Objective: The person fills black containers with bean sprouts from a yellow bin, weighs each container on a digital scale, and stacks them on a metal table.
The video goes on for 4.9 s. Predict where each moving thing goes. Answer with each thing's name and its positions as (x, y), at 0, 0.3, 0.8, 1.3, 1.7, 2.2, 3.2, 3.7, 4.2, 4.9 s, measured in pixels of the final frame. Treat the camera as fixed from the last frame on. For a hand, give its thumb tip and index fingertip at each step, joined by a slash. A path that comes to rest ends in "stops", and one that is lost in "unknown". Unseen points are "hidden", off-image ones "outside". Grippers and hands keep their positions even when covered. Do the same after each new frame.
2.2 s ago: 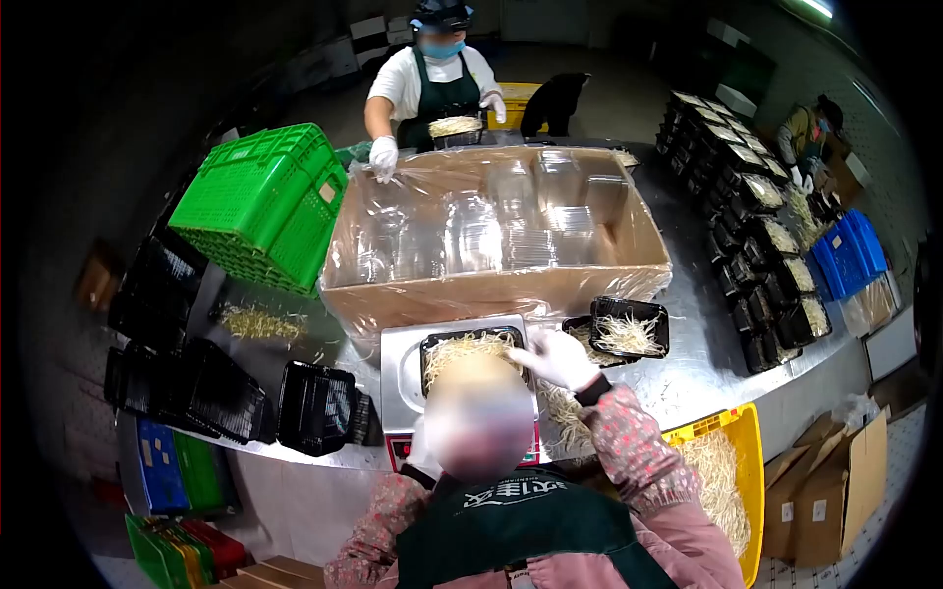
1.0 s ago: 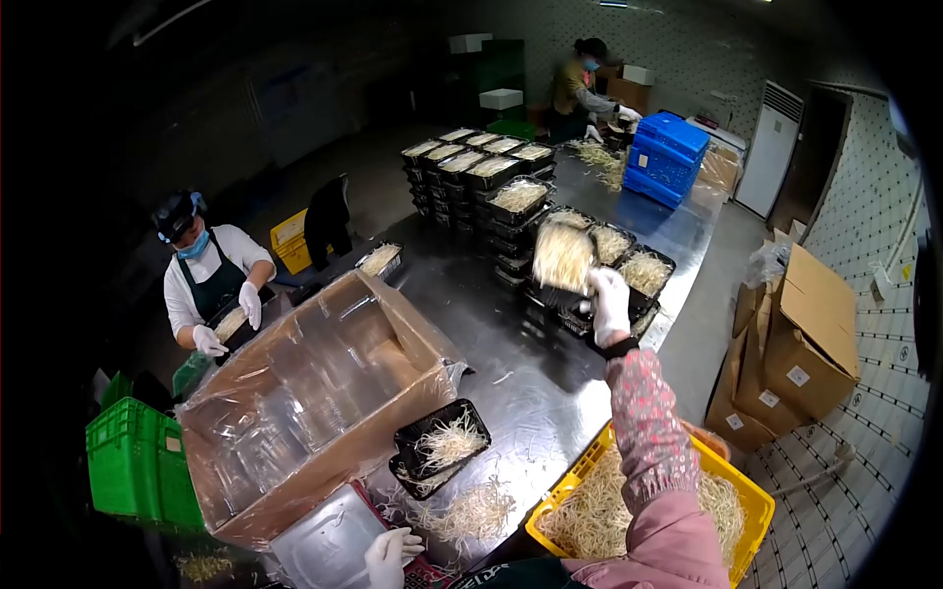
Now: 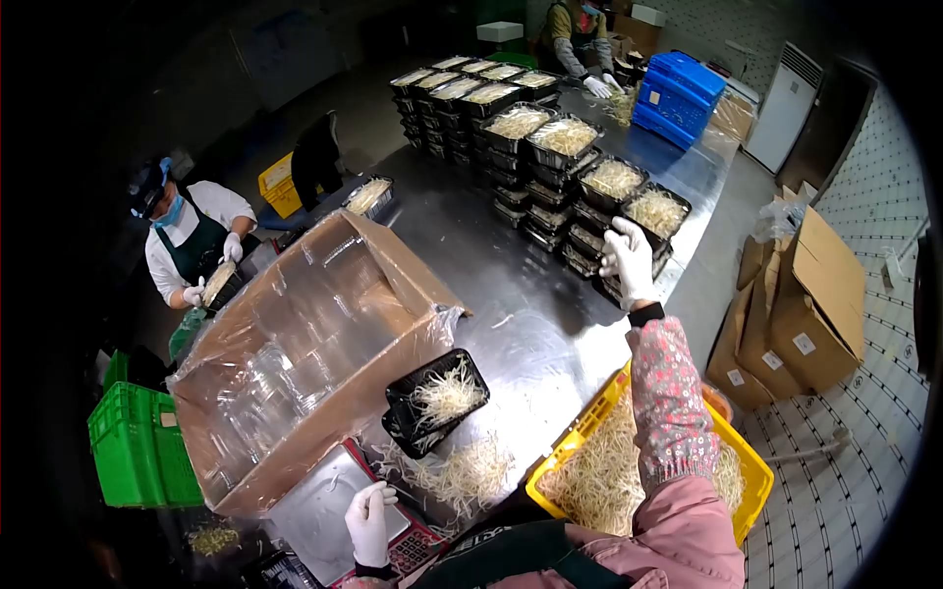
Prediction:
left hand: (377, 493)/(383, 485) (424, 503)/(421, 486) (525, 526)/(539, 496) (602, 528)/(624, 492) (633, 515)/(646, 487) (611, 469)/(602, 451) (624, 491)/(611, 453) (606, 469)/(598, 443) (625, 509)/(617, 496) (604, 519)/(621, 481)
right hand: (608, 233)/(612, 222) (673, 431)/(681, 414) (667, 560)/(699, 541) (690, 540)/(734, 514) (693, 532)/(707, 515) (664, 536)/(703, 501) (619, 504)/(653, 478) (667, 498)/(685, 487) (652, 477)/(668, 443) (617, 524)/(638, 489)

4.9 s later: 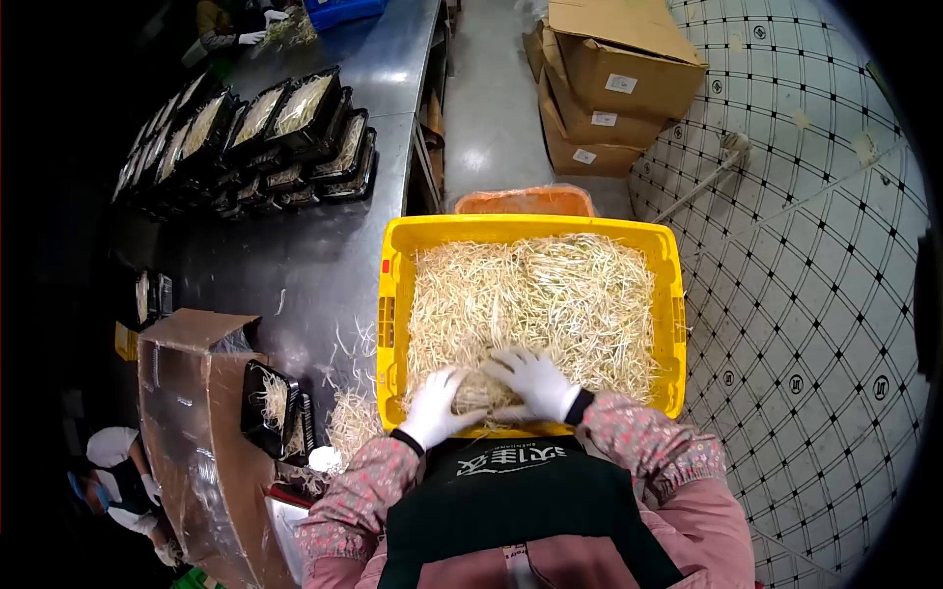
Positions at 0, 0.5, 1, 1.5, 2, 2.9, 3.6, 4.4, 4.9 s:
black plastic container: (298, 433) (298, 433) (298, 433) (298, 433) (298, 433) (298, 433) (298, 433) (270, 477) (300, 545)
black plastic container: (270, 406) (270, 406) (270, 406) (270, 406) (270, 406) (270, 406) (270, 406) (322, 414) (278, 442)
handful of bean sprouts: (480, 387) (481, 378) (493, 352) (527, 367) (553, 327) (487, 382) (497, 339) (379, 408) (295, 545)
left hand: (479, 406)/(464, 359) (469, 403)/(449, 332) (451, 389)/(452, 349) (502, 395)/(511, 344) (514, 350)/(513, 315) (466, 382)/(463, 364) (265, 448)/(260, 459) (287, 466)/(264, 458) (295, 558)/(276, 555)
right hand: (495, 403)/(487, 355) (520, 406)/(495, 334) (542, 347)/(530, 314) (557, 363)/(563, 290) (600, 322)/(595, 308) (502, 415)/(498, 336) (515, 363)/(510, 312) (419, 423)/(363, 371) (307, 543)/(278, 539)

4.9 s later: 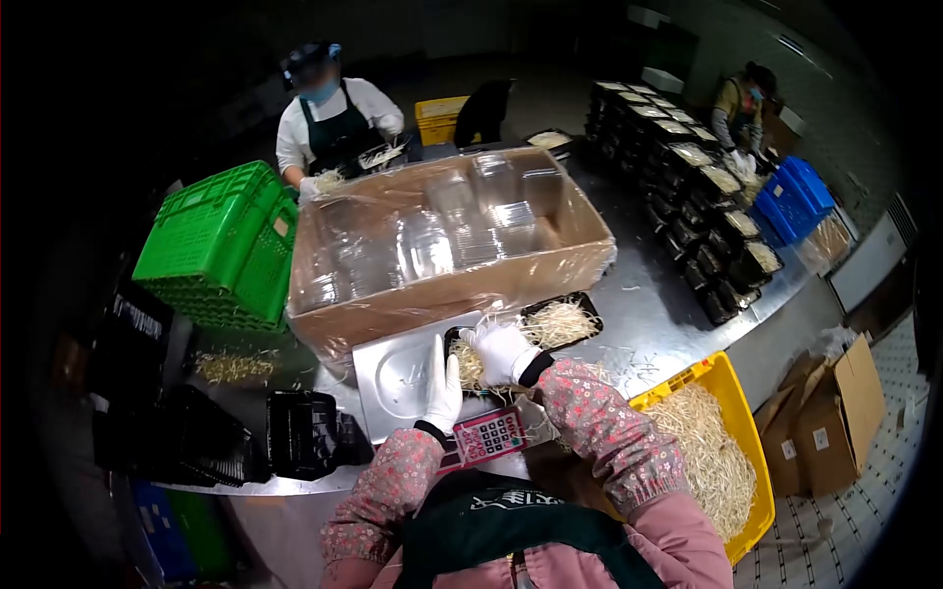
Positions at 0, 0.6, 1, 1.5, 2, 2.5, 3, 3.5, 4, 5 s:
black plastic container: (479, 362) (469, 356) (465, 357) stops
left hand: (460, 358)/(442, 333) (443, 358)/(434, 333) (466, 356)/(427, 311) (490, 368)/(460, 329) (436, 385)/(396, 341) (462, 371)/(441, 337) (445, 374)/(417, 340) (343, 432)/(338, 419) (334, 462)/(323, 449) (475, 357)/(464, 330)
right hand: (485, 370)/(471, 335) (505, 354)/(487, 316) (499, 371)/(482, 298) (503, 353)/(501, 342) (564, 316)/(565, 302) (493, 369)/(475, 323) (549, 313)/(549, 307) (459, 451)/(438, 440) (567, 417)/(562, 412) (454, 352)/(466, 320)

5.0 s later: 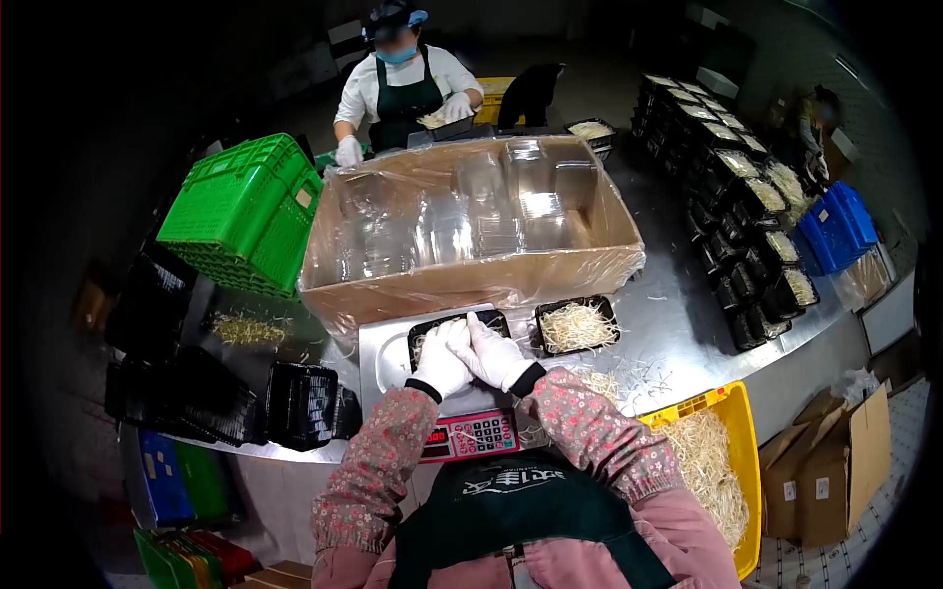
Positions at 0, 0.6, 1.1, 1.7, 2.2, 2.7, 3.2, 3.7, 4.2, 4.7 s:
clear plastic lid: hidden hidden (530, 218) (423, 355) (460, 348) stops
left hand: (477, 353)/(469, 324) (488, 372)/(475, 322) (415, 377)/(397, 349) (326, 324)/(353, 309) (418, 357)/(412, 339) (416, 339)/(422, 332) (420, 368)/(420, 362) (420, 376)/(423, 381) (454, 369)/(470, 366) (458, 374)/(478, 375)
right hand: (453, 346)/(473, 314) (483, 295)/(485, 291) (504, 227)/(505, 223) (493, 360)/(463, 337) (502, 325)/(500, 314) (491, 314)/(492, 315) (502, 342)/(514, 340) (495, 354)/(514, 358) (405, 332)/(427, 326) (410, 340)/(433, 330)

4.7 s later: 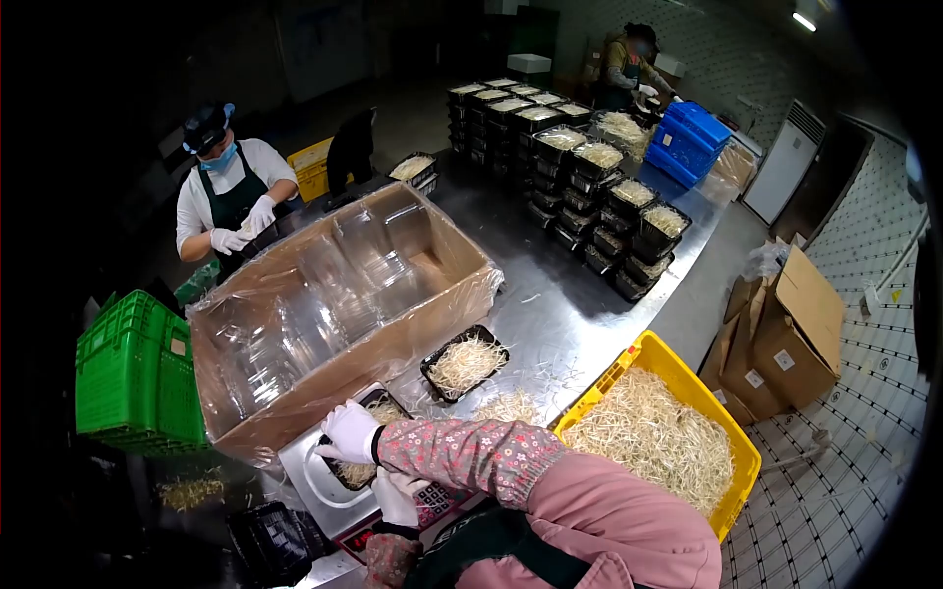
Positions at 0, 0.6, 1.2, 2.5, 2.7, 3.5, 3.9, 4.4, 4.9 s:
black plastic container: (368, 439) (407, 440) (641, 174) (665, 222) stops
clear plastic lid: (368, 437) (408, 439) (642, 172) (666, 219) stops
handful of bean sprouts: (368, 440) (409, 440) (643, 172) (666, 219) stops
handful of bean sprouts: hidden hidden hidden hidden hidden (713, 436) (712, 438) (704, 447) (684, 493)
left hand: (379, 460)/(397, 452) (397, 461)/(415, 473) (471, 406)/(478, 405) (541, 466)/(544, 441) (582, 474)/(592, 436) (693, 452)/(701, 415) (697, 452)/(706, 419) (708, 428)/(701, 427) (672, 496)/(687, 473)
right hand: (321, 451)/(338, 432) (415, 415)/(417, 409) (656, 178)/(657, 182) (698, 499)/(713, 494) (694, 519)/(720, 509) (703, 453)/(719, 448) (702, 459)/(714, 447) (702, 471)/(715, 449) (670, 535)/(687, 504)

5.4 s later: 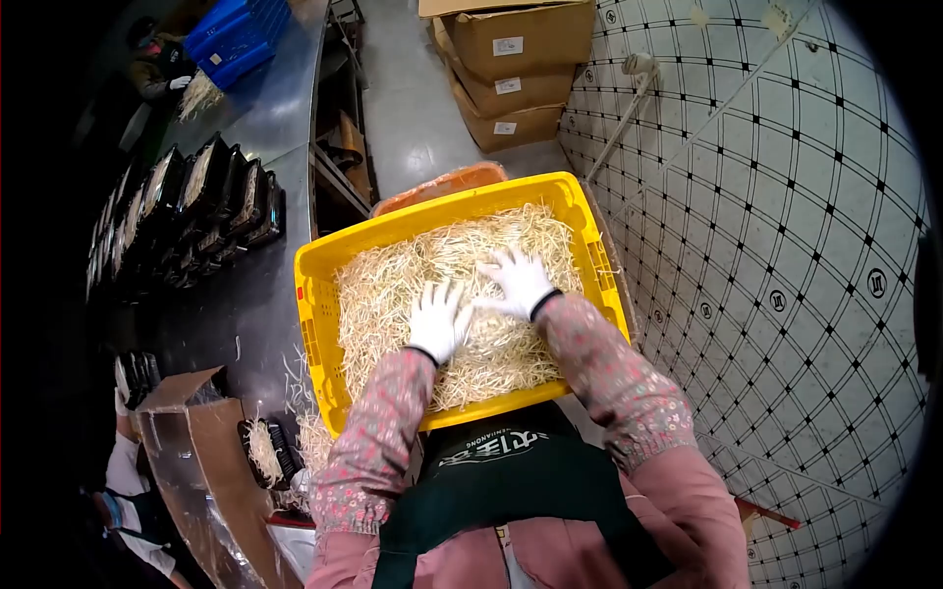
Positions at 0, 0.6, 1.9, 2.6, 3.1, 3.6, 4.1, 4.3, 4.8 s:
black plastic container: (265, 451) (265, 451) (265, 451) (265, 451) (265, 451) (265, 451) (265, 452) (265, 487) (307, 573)
handful of bean sprouts: (483, 327) (495, 362) (425, 320) (445, 317) (400, 351) (412, 354) (394, 305) (410, 315) (243, 507)
left hand: (471, 313)/(456, 283) (471, 392)/(468, 330) (415, 407)/(424, 365) (408, 353)/(401, 329) (370, 362)/(357, 344) (275, 456)/(257, 457) (285, 481)/(278, 479) (294, 523)/(284, 519) outside
right hand: (480, 309)/(485, 266) (529, 374)/(500, 328) (448, 337)/(429, 296) (489, 299)/(487, 281) (429, 332)/(412, 277) (419, 363)/(399, 315) (411, 333)/(392, 288) (428, 328)/(399, 297) (268, 520)/(236, 506)

